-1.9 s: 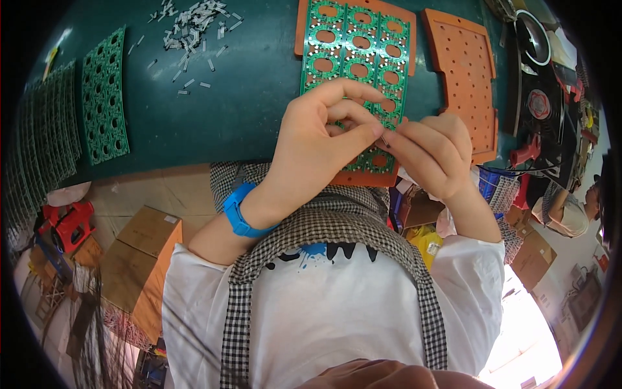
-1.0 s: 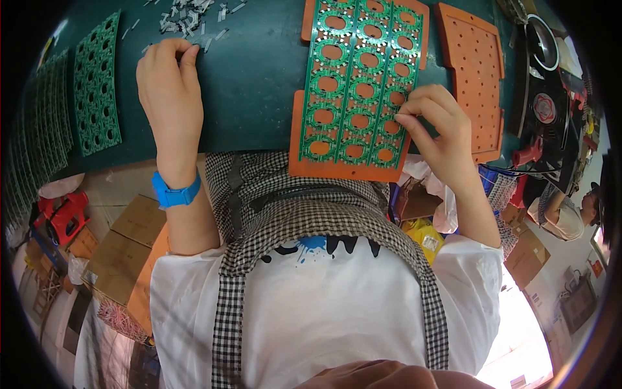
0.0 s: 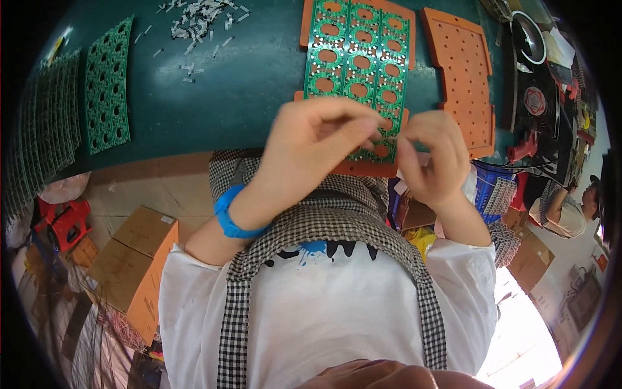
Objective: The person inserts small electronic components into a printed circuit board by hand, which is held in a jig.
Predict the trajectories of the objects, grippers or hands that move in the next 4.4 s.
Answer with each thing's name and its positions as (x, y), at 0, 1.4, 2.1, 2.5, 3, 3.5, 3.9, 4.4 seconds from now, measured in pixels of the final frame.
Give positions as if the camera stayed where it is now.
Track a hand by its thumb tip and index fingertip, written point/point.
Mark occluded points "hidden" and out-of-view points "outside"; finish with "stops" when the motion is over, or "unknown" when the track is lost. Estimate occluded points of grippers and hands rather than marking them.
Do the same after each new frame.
green circuit board panel: (359, 76) (359, 76) (359, 76) (359, 76) (471, 29) hidden hidden hidden
green circuit board panel: (109, 85) (109, 85) (109, 85) (109, 85) (109, 85) (119, 76) (112, 79) (313, 68)
orange perforated cover plate: (464, 80) (465, 86) (396, 74) (456, 81) (472, 86) stops
orange jig base plate: (357, 79) (357, 79) (357, 79) (357, 79) (357, 79) (357, 79) (357, 79) (385, 96)
left hand: (370, 128)/(380, 120) (277, 175)/(303, 93) (342, 151)/(331, 79) (346, 153)/(334, 77) (146, 82)/(116, 79) (126, 91)/(87, 99) (109, 95)/(76, 102) (262, 90)/(256, 66)
right hand: (394, 141)/(400, 135) (450, 98)/(476, 76) (364, 67)/(397, 32) (435, 73)/(456, 55) (513, 64)/(507, 57) unknown

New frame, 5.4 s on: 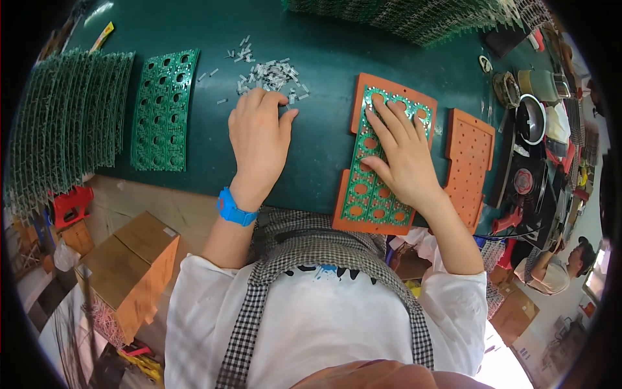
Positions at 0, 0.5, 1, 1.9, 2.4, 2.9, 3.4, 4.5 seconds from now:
green circuit board panel: (389, 158) (380, 167) stops
left hand: (290, 111)/(282, 103) (332, 131)/(337, 120) (327, 114)/(325, 94) (345, 122)/(350, 124) (355, 134)/(363, 133) (298, 99)/(294, 94) (325, 125)/(329, 106) (283, 98)/(280, 99)
right hand: (367, 155)/(371, 113) (385, 143)/(392, 119) (398, 107)/(398, 107) (384, 115)/(384, 100) (373, 140)/(373, 129) (383, 125)/(385, 121) (381, 126)/(385, 121) (377, 147)/(383, 143)

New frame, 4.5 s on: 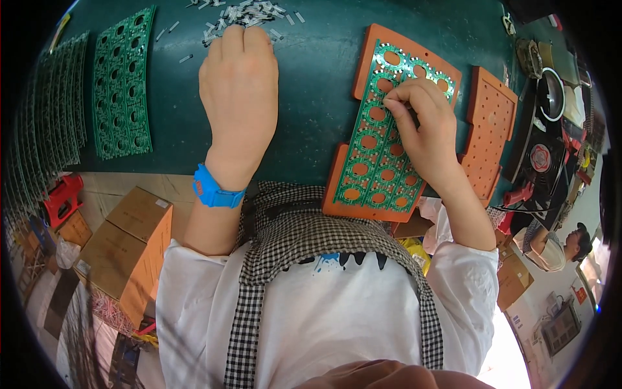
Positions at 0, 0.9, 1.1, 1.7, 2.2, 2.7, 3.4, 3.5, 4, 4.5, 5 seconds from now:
left hand: (265, 45)/(261, 46) (353, 99)/(359, 74) (359, 103)/(363, 84) (315, 83)/(317, 57) (334, 107)/(346, 96) (341, 117)/(349, 98) (303, 83)/(301, 62) (292, 75)/(287, 62) (323, 120)/(329, 104) (340, 140)/(346, 104) (240, 64)/(234, 63)
right hand: (389, 103)/(397, 99) (361, 120)/(368, 108) (362, 121)/(370, 111) (389, 128)/(392, 122) (384, 129)/(391, 123) (383, 128)/(390, 122) (381, 153)/(382, 148) (380, 156)/(382, 151) (375, 157)/(380, 153) (371, 175)/(378, 166) (366, 181)/(370, 176)

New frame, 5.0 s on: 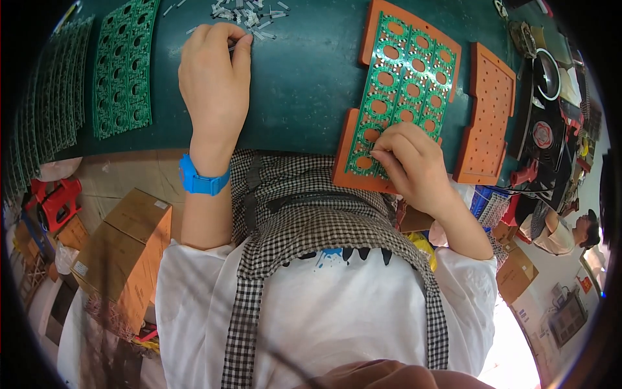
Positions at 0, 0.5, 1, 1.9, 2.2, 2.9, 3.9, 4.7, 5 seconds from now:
left hand: (247, 38)/(241, 37) (309, 69)/(311, 41) (383, 132)/(389, 97) (342, 87)/(348, 77) (358, 106)/(363, 76) (389, 149)/(407, 114) (361, 100)/(362, 76) (264, 40)/(252, 35) (271, 37)/(261, 35)
right hand: (377, 154)/(381, 148) (370, 167)/(375, 152) (401, 134)/(402, 125) (396, 158)/(405, 154) (394, 160)/(401, 156) (401, 148)/(407, 138) (408, 150)/(410, 132) (415, 111)/(420, 105) (414, 109)/(419, 103)

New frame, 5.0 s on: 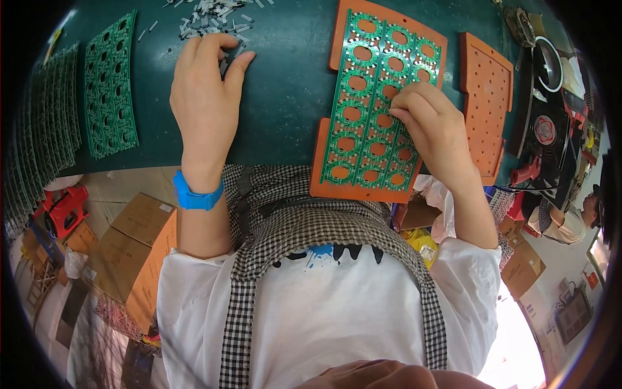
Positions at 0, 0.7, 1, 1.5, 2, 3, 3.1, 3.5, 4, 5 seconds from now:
left hand: (239, 50)/(230, 50) (330, 95)/(332, 71) (341, 102)/(343, 75) (349, 109)/(352, 80) (363, 123)/(360, 82) (319, 80)/(325, 70) (330, 84)/(337, 72) (352, 88)/(357, 66) (313, 61)/(317, 54) (328, 79)/(334, 59)
right hand: (395, 110)/(400, 103) (400, 120)/(398, 106) (396, 110)/(399, 104) (391, 124)/(395, 110) (392, 120)/(393, 109) (396, 93)/(399, 78) (384, 97)/(388, 75) (362, 97)/(361, 80) (408, 56)/(410, 50) (400, 70)/(404, 51)

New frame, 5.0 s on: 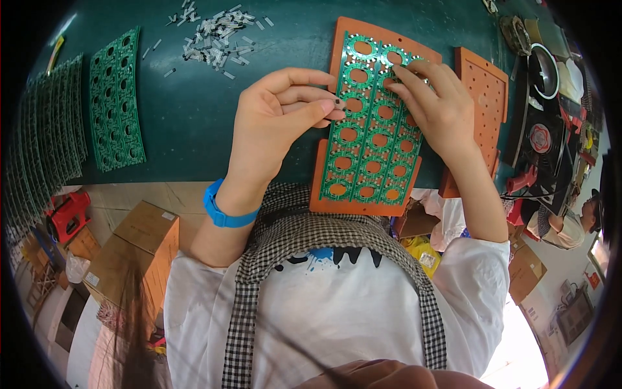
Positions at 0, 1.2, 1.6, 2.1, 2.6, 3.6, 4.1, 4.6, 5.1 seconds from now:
left hand: (326, 101)/(332, 80) (328, 92)/(333, 75) (344, 95)/(340, 64) (237, 59)/(225, 48) (236, 55)/(232, 49) (332, 90)/(342, 76) (344, 117)/(349, 108) (305, 84)/(310, 67) (327, 95)/(328, 79)
right hand: (396, 88)/(400, 70) (401, 47)/(406, 42) (380, 88)/(379, 71) (436, 58)/(434, 53) (428, 58)/(430, 55) (348, 96)/(348, 85) (408, 93)/(407, 88) (425, 81)/(430, 79) (422, 93)/(427, 81)

